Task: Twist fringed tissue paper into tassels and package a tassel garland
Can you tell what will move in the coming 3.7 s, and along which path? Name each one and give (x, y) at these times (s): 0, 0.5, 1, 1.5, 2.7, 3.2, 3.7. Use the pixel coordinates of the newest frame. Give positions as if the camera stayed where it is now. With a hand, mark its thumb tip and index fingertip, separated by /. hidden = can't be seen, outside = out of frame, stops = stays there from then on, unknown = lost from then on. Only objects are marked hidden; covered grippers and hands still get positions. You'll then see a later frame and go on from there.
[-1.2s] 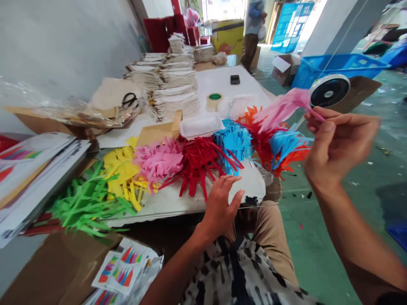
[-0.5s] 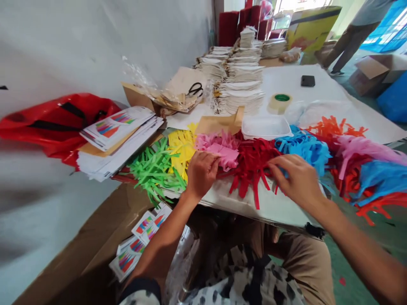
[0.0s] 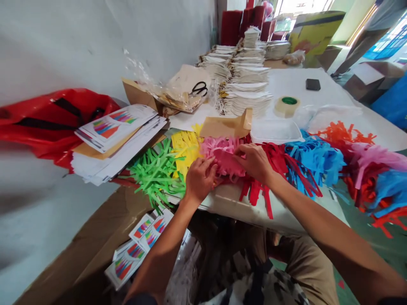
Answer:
pink fringed tissue sheet: (228, 161) (227, 171) (228, 174) (227, 174) (228, 175) (227, 169) (226, 174)
left hand: (217, 166)/(216, 157) (216, 162)/(214, 164) (215, 208)/(226, 198) (229, 296)/outside (223, 168)/(225, 170) (230, 156)/(224, 160) (223, 169)/(216, 169)
right hand: (234, 156)/(235, 157) (238, 165)/(239, 170) (237, 172)/(238, 174) (237, 173)/(238, 176) (229, 172)/(233, 173) (226, 164)/(227, 163) (229, 168)/(228, 170)

